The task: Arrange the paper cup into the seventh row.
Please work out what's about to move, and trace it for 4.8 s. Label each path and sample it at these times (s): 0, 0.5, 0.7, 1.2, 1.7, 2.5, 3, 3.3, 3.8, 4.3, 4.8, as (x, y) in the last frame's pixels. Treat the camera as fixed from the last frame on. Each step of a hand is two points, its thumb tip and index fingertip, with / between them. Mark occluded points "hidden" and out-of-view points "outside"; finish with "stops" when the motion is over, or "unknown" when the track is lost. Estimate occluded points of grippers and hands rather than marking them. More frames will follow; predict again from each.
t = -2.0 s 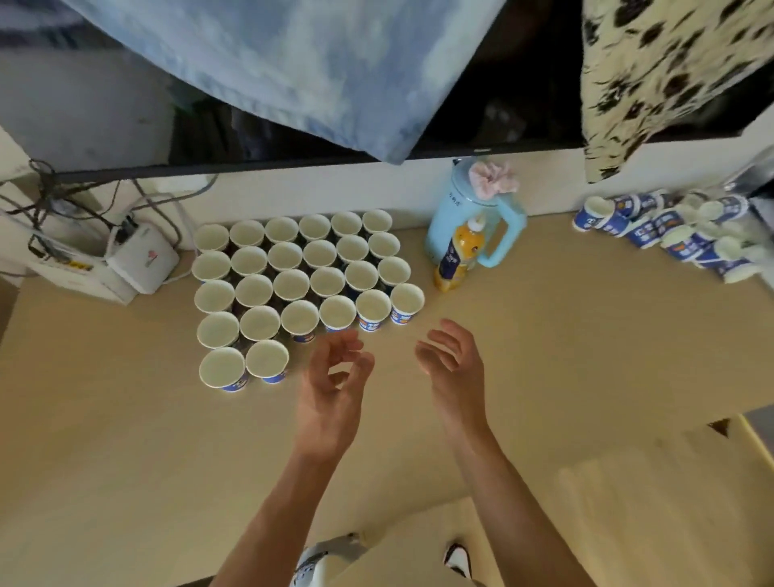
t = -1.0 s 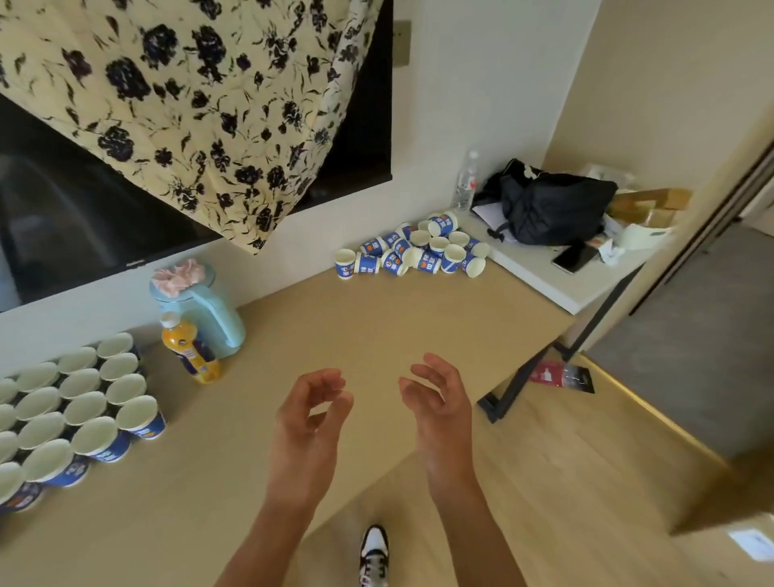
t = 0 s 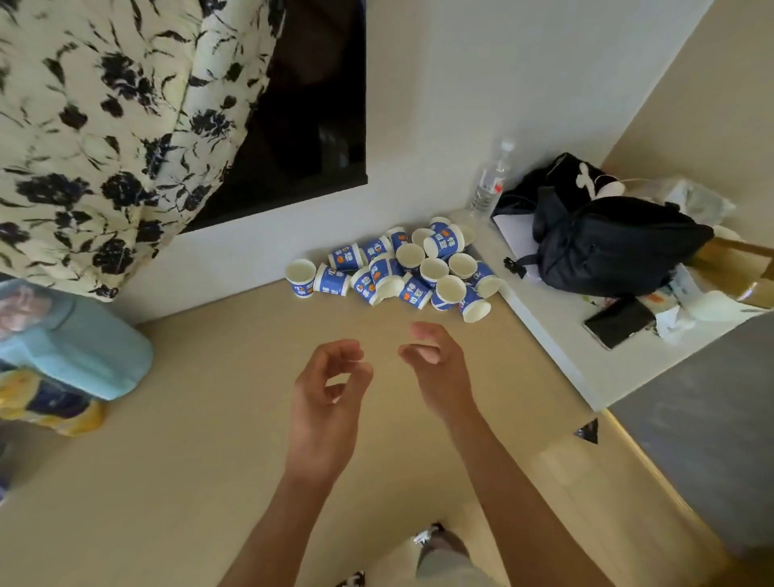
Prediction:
blue and white paper cup: (386, 277) (386, 277) (386, 277) (419, 290) (430, 303) (426, 321) (401, 349) (350, 388) outside outside outside
blue and white paper cup: (449, 292) (449, 292) (449, 292) (449, 292) (449, 292) (445, 292) (444, 299) (410, 323) (223, 514) outside outside
left hand: (364, 366)/(363, 352) (398, 318)/(391, 308) (413, 316)/(404, 306) (437, 316)/(414, 292) (453, 314)/(427, 290) (450, 332)/(420, 309) (425, 358)/(401, 339) (381, 389)/(349, 373) outside outside outside
right hand: (403, 349)/(408, 330) (404, 320)/(398, 298) (406, 315)/(395, 285) (431, 299)/(426, 276) (455, 297)/(448, 270) (436, 304)/(457, 285) (436, 305)/(447, 284) (401, 340)/(414, 303) (209, 560)/(211, 480) outside outside

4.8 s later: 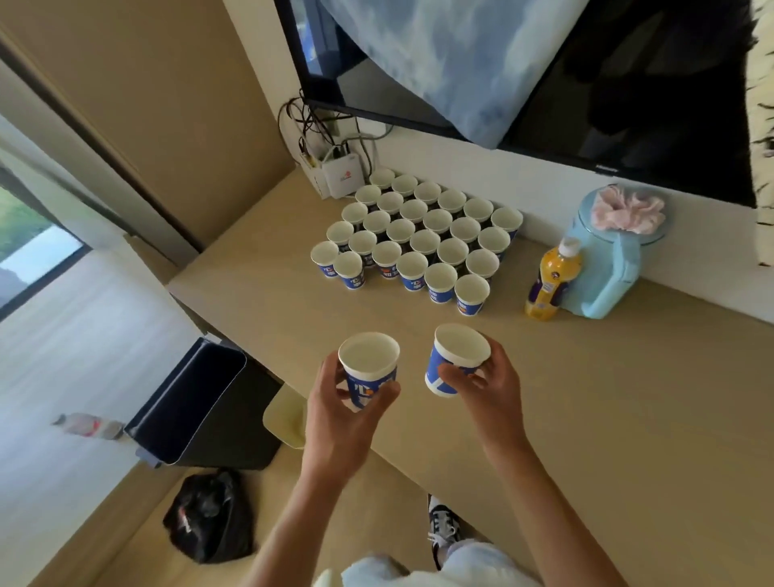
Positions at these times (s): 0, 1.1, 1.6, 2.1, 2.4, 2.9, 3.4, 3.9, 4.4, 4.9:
blue and white paper cup: (369, 368) (316, 276) (310, 277) (305, 276) (317, 275) (363, 292) (402, 306) (408, 300) (414, 293) (414, 293)
blue and white paper cup: (455, 358) (367, 288) (372, 282) stops
left hand: (395, 385)/(367, 351) (314, 282)/(313, 262) (305, 278)/(309, 262) (301, 276)/(306, 262) (313, 278)/(317, 259) (352, 302)/(352, 273) (327, 305)/(330, 285) (321, 299)/(324, 280) (339, 297)/(341, 281) (409, 315)/(415, 295)
right hand: (439, 373)/(458, 340) (354, 302)/(377, 286) (358, 291)/(386, 278) (365, 293)/(393, 279) (367, 297)/(392, 290) (343, 285)/(371, 277) (378, 304)/(405, 295) (381, 301)/(414, 291) (395, 306)/(433, 303) (464, 327)/(495, 327)

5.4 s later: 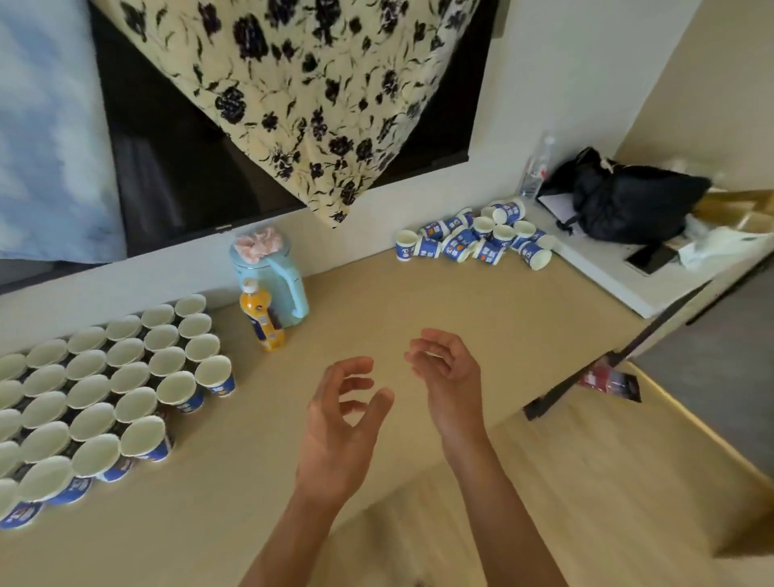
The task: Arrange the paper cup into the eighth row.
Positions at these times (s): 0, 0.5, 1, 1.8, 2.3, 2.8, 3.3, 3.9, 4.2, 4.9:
blue and white paper cup: (535, 254) (535, 254) (535, 254) (535, 254) (535, 254) (529, 250) (538, 238) (529, 235) (528, 237) (523, 236)
left hand: (389, 387)/(378, 366) (513, 331)/(507, 312) (535, 268)/(528, 256) (555, 219)/(546, 216) (557, 222)/(547, 219) (561, 223)/(548, 222) (555, 249)/(524, 233) (543, 240)/(521, 227) (542, 243)/(518, 229) (536, 238)/(518, 232)
right hand: (408, 355)/(418, 336) (541, 327)/(542, 315) (545, 287)/(547, 280) (531, 245)/(541, 240) (521, 260)/(549, 251) (527, 255)/(534, 247) (545, 235)/(526, 226) (515, 207)/(525, 204) (510, 215)/(511, 219) (525, 205)/(528, 201)

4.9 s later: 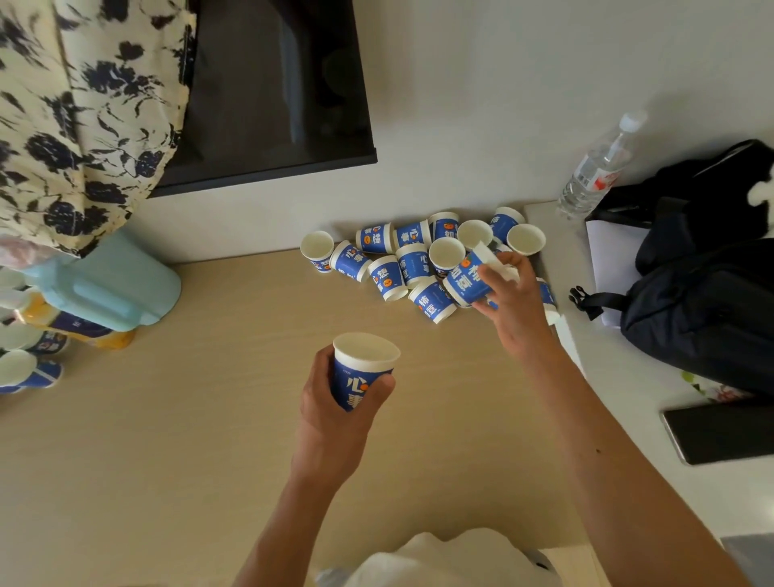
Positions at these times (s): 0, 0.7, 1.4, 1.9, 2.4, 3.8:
blue and white paper cup: (360, 370) (62, 512) outside outside outside outside
blue and white paper cup: (475, 276) (251, 398) outside outside outside outside
left hand: (387, 382)/(363, 356) (102, 521)/(66, 480) outside outside outside outside
right hand: (476, 271)/(492, 261) (223, 435)/(240, 376) outside outside outside outside/(23, 403)

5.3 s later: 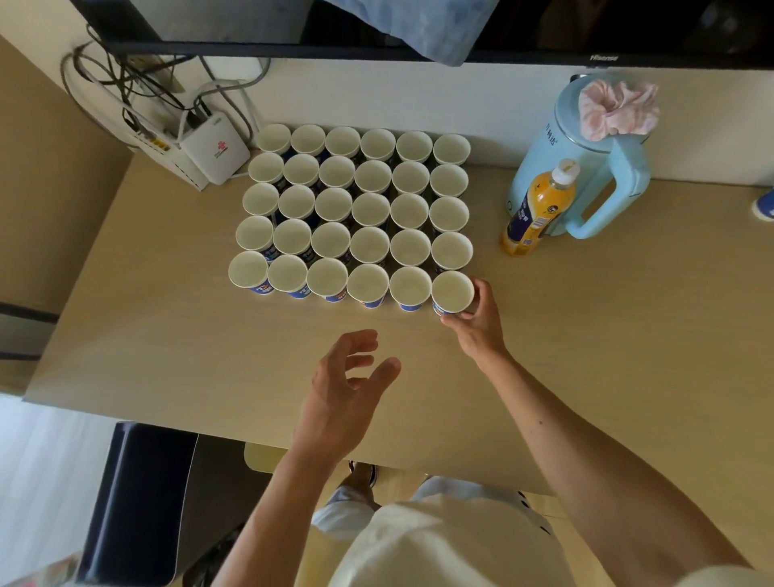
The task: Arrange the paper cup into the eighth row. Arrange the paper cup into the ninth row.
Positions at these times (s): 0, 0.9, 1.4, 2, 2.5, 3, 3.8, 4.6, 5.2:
left hand: (394, 358)/(380, 336) (435, 344)/(423, 325) (565, 369)/(538, 338) outside outside outside outside outside outside
right hand: (439, 319)/(462, 282) (468, 342)/(487, 300) (538, 324)/(560, 282) outside outside outside outside outside outside

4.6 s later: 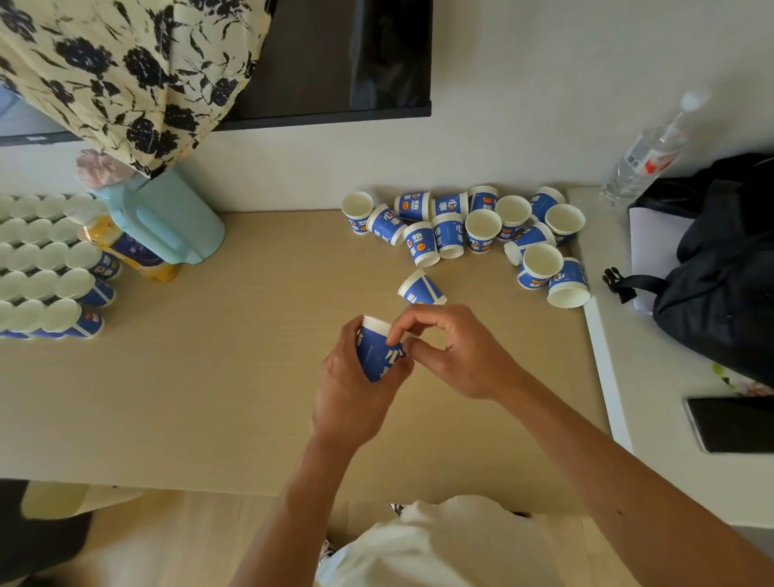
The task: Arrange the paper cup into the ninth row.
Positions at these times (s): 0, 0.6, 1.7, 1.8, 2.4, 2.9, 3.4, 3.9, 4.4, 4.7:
blue and white paper cup: (379, 349) (279, 389) outside outside outside outside outside outside outside outside
blue and white paper cup: (422, 290) (396, 314) (52, 403) (11, 416) outside outside outside outside outside outside
left hand: (407, 358)/(376, 328) (314, 392)/(281, 367) outside outside outside outside outside outside outside outside
right hand: (407, 343)/(392, 345) (387, 332)/(408, 291) (13, 445)/(40, 384) outside/(1, 398) outside outside outside outside outside outside

